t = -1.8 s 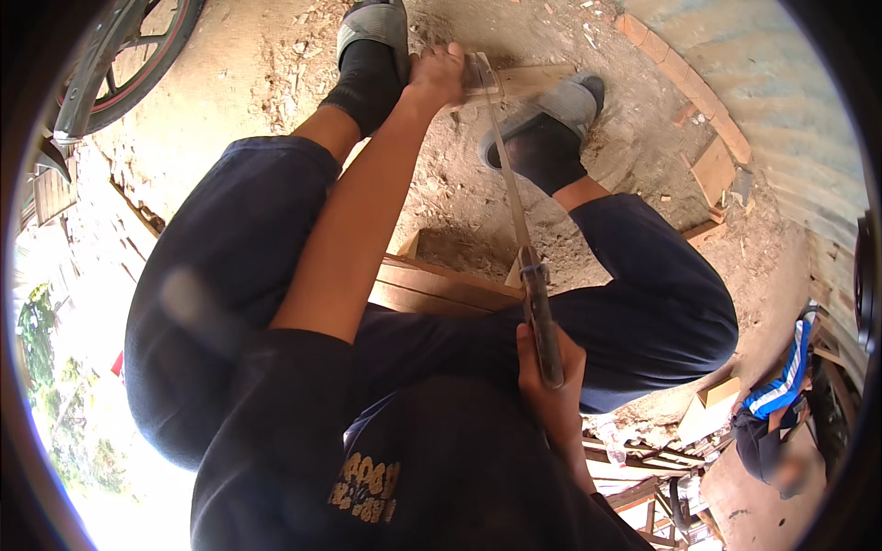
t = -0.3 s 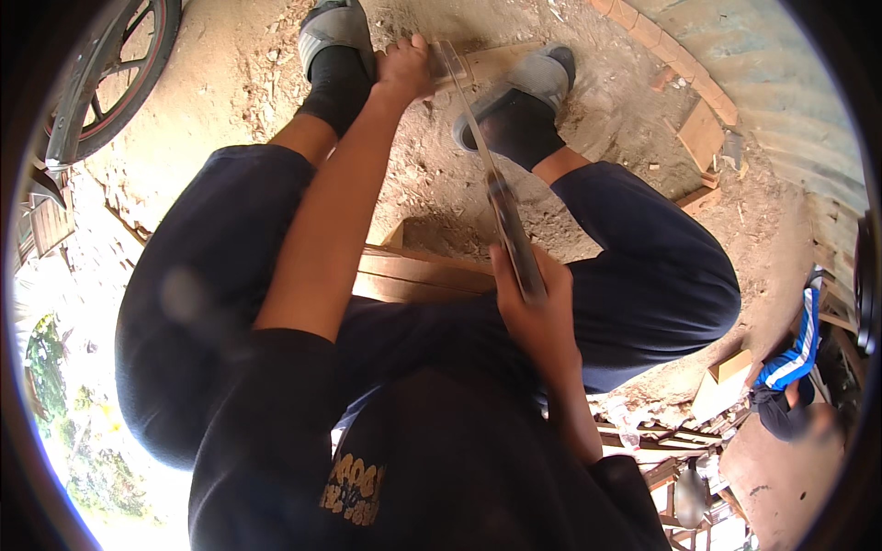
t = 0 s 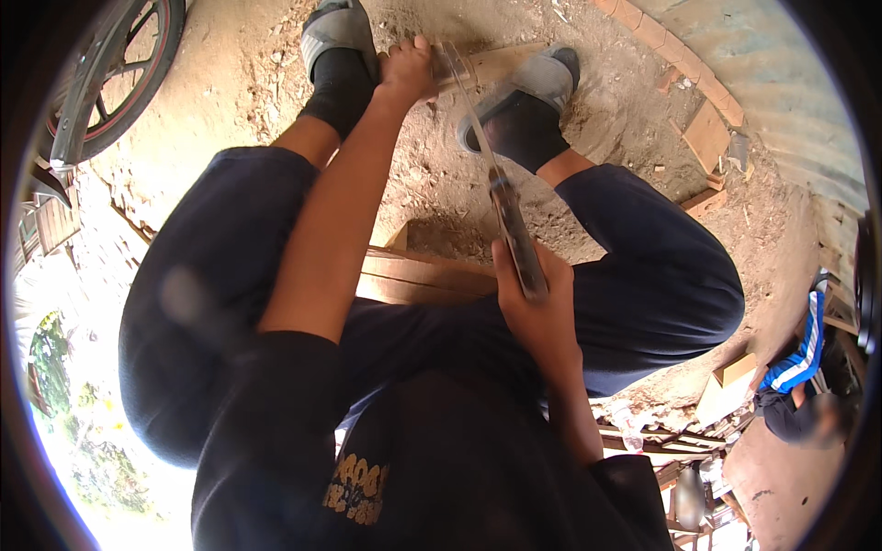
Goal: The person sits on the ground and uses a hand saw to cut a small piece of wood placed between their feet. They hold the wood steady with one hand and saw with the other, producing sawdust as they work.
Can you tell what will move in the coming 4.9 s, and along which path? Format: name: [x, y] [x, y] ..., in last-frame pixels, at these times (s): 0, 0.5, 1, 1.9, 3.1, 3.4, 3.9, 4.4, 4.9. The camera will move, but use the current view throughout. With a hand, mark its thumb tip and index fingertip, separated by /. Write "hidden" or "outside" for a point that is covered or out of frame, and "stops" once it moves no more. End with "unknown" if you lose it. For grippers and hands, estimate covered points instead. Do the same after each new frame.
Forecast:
hand saw with dark handle: [493, 171] [521, 237] [495, 163] [502, 212] [497, 182] [497, 177] [517, 235] [496, 173] [505, 241]
small dark wood block: [426, 66] [428, 63] [431, 64] [431, 64] [429, 64] [427, 64] [426, 65] [426, 62] [405, 65]
right hand: [509, 266]/[505, 257] [517, 310]/[521, 313] [497, 242]/[509, 264] [510, 304]/[530, 242] [516, 290]/[522, 235] [514, 283]/[527, 222] [522, 326]/[543, 267] [503, 277]/[520, 211] [521, 326]/[538, 259]

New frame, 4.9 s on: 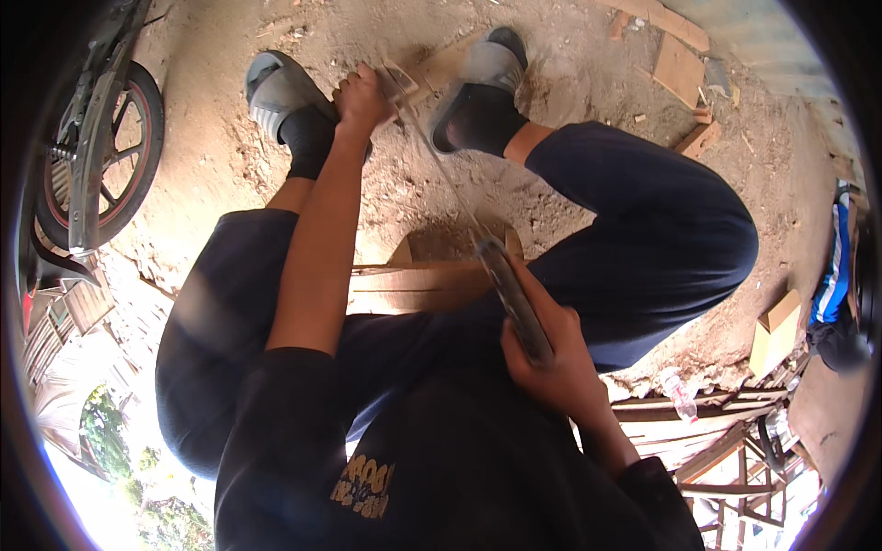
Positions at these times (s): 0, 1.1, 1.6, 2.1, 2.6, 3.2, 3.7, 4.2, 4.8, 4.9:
hand saw with dark handle: [478, 231] [485, 225] [500, 240] [488, 216] [498, 217] [504, 234] [496, 217] [485, 202] [501, 231] [482, 194]
small dark wood block: [382, 92] [405, 90] [404, 86] stops
right hand: [512, 312]/[515, 242] [527, 326]/[521, 266] [532, 329]/[526, 268] [523, 305]/[523, 239] [533, 304]/[526, 249] [535, 326]/[531, 266] [526, 302]/[522, 246] [534, 304]/[527, 237] [537, 323]/[534, 264] [520, 290]/[516, 233]

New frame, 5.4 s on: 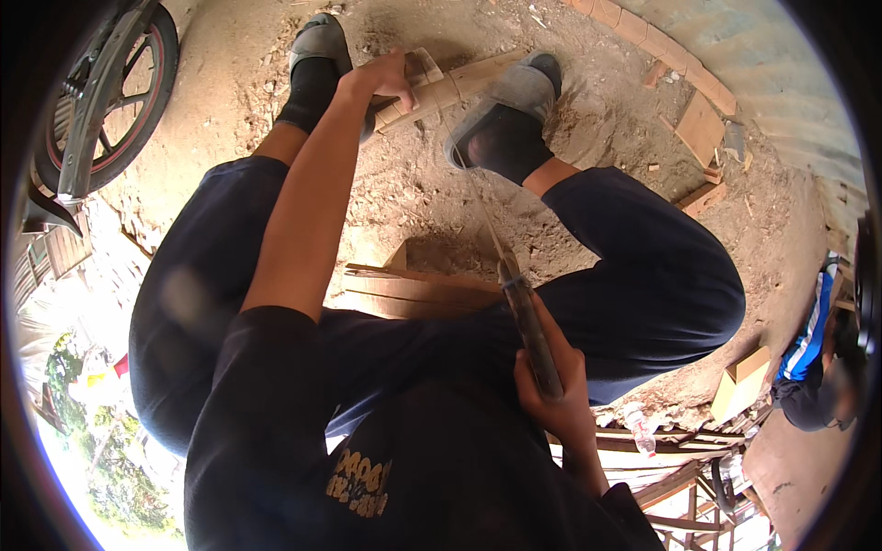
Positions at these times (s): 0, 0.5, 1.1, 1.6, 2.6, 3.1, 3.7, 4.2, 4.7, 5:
hand saw with dark handle: [502, 255] [472, 205] [502, 255] [496, 248] [474, 221] [474, 205] [482, 216] [470, 211] [489, 260] [481, 244]
small dark wood block: [407, 73] [406, 72] [405, 81] [390, 92] [398, 100] stops
left hand: [406, 109]/[398, 61] [406, 105]/[399, 62] [425, 108]/[396, 58] [410, 114]/[389, 72] [424, 111]/[398, 79] [399, 64]/[397, 82] [407, 68]/[400, 80] [392, 67]/[383, 80] stops
right hand: [522, 341]/[537, 278] [489, 305]/[500, 238] [521, 347]/[534, 289] [514, 335]/[531, 277] [495, 320]/[505, 265] [494, 293]/[509, 237] [505, 302]/[516, 244] [492, 293]/[505, 236] [510, 357]/[522, 298] [495, 333]/[510, 276]

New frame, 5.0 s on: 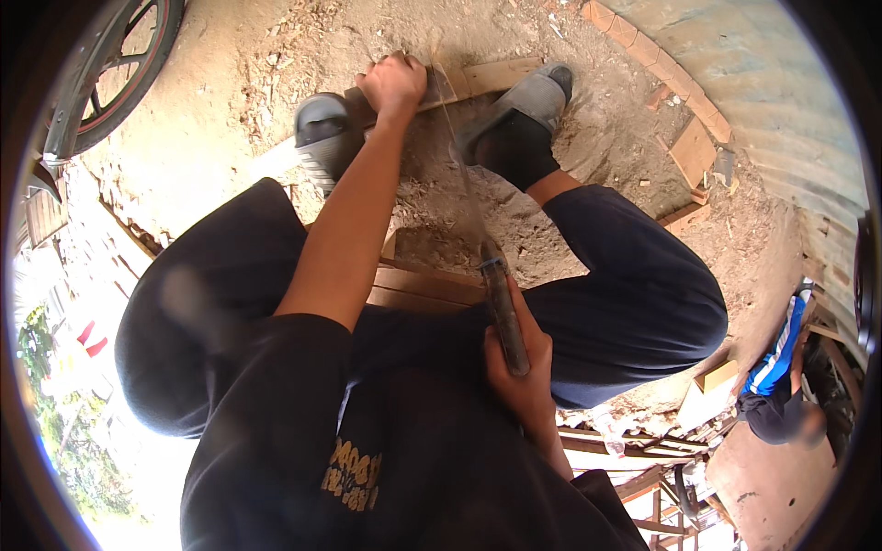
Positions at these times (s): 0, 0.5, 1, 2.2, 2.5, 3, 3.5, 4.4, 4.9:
hand saw with dark handle: [487, 244] [493, 273] [495, 268] [483, 243] [484, 243] [495, 272] [482, 232] stops
left hand: [408, 58]/[399, 66] [408, 56]/[398, 65] [414, 57]/[401, 66] [409, 58]/[393, 65] [405, 56]/[394, 65] [404, 56]/[397, 61] [412, 46]/[403, 48] [407, 51]/[406, 53] [405, 53]/[406, 56]
right hand: [492, 332]/[512, 278] [504, 374]/[528, 319] [496, 357]/[521, 296] [497, 351]/[510, 286] [496, 347]/[507, 284] [508, 368]/[522, 309] [487, 323]/[507, 264] [496, 320]/[513, 260] [496, 322]/[512, 262]

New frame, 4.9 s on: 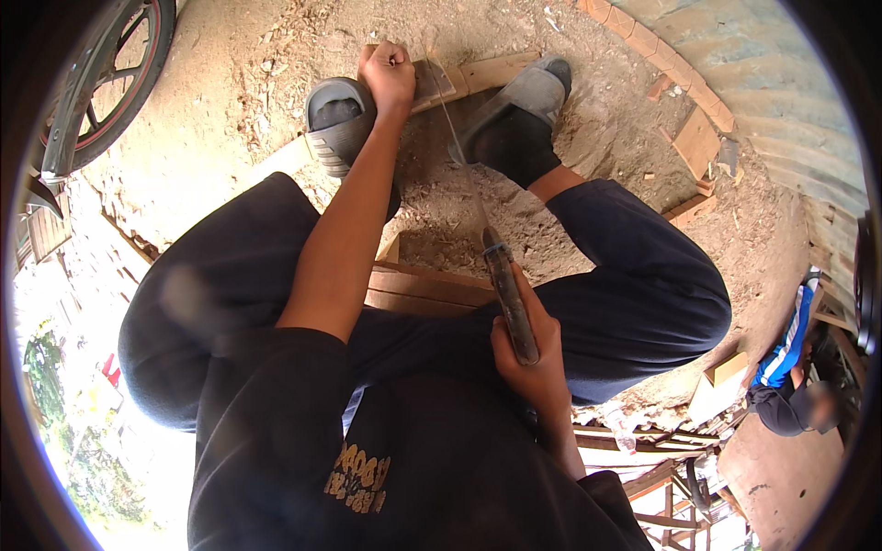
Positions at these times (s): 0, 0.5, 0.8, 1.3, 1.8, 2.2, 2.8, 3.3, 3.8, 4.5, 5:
hand saw with dark handle: [488, 230] [489, 226] [503, 228] [499, 226] [493, 223] [484, 223] [485, 229] [488, 236] [501, 268] [500, 273] [495, 243]
left hand: [400, 53]/[401, 57] [426, 36]/[421, 41] unknown
right hand: [502, 325]/[518, 263] [503, 312]/[518, 255] [509, 298]/[528, 247] [505, 306]/[525, 247] [505, 305]/[512, 253] [491, 307]/[505, 253] [496, 324]/[518, 261] [503, 348]/[517, 279] [516, 376]/[530, 320] [513, 374]/[525, 313] [508, 341]/[521, 278]

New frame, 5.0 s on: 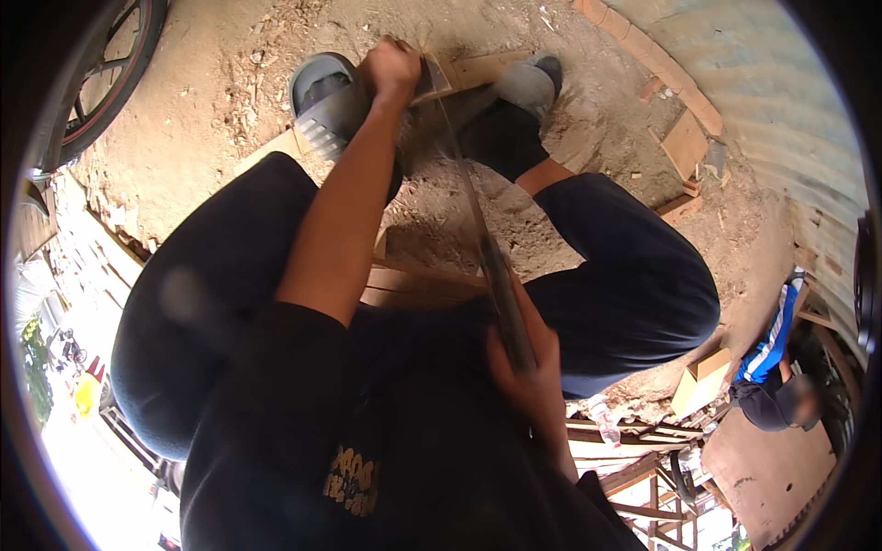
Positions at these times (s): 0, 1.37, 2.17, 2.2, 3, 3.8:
hand saw with dark handle: [487, 238] [511, 283] [487, 238] [490, 256] [498, 261] [499, 248]
right hand: [499, 335]/[512, 273] [524, 366]/[539, 302] [506, 357]/[522, 292] [504, 354]/[519, 289] [516, 359]/[532, 299] [513, 347]/[529, 287]

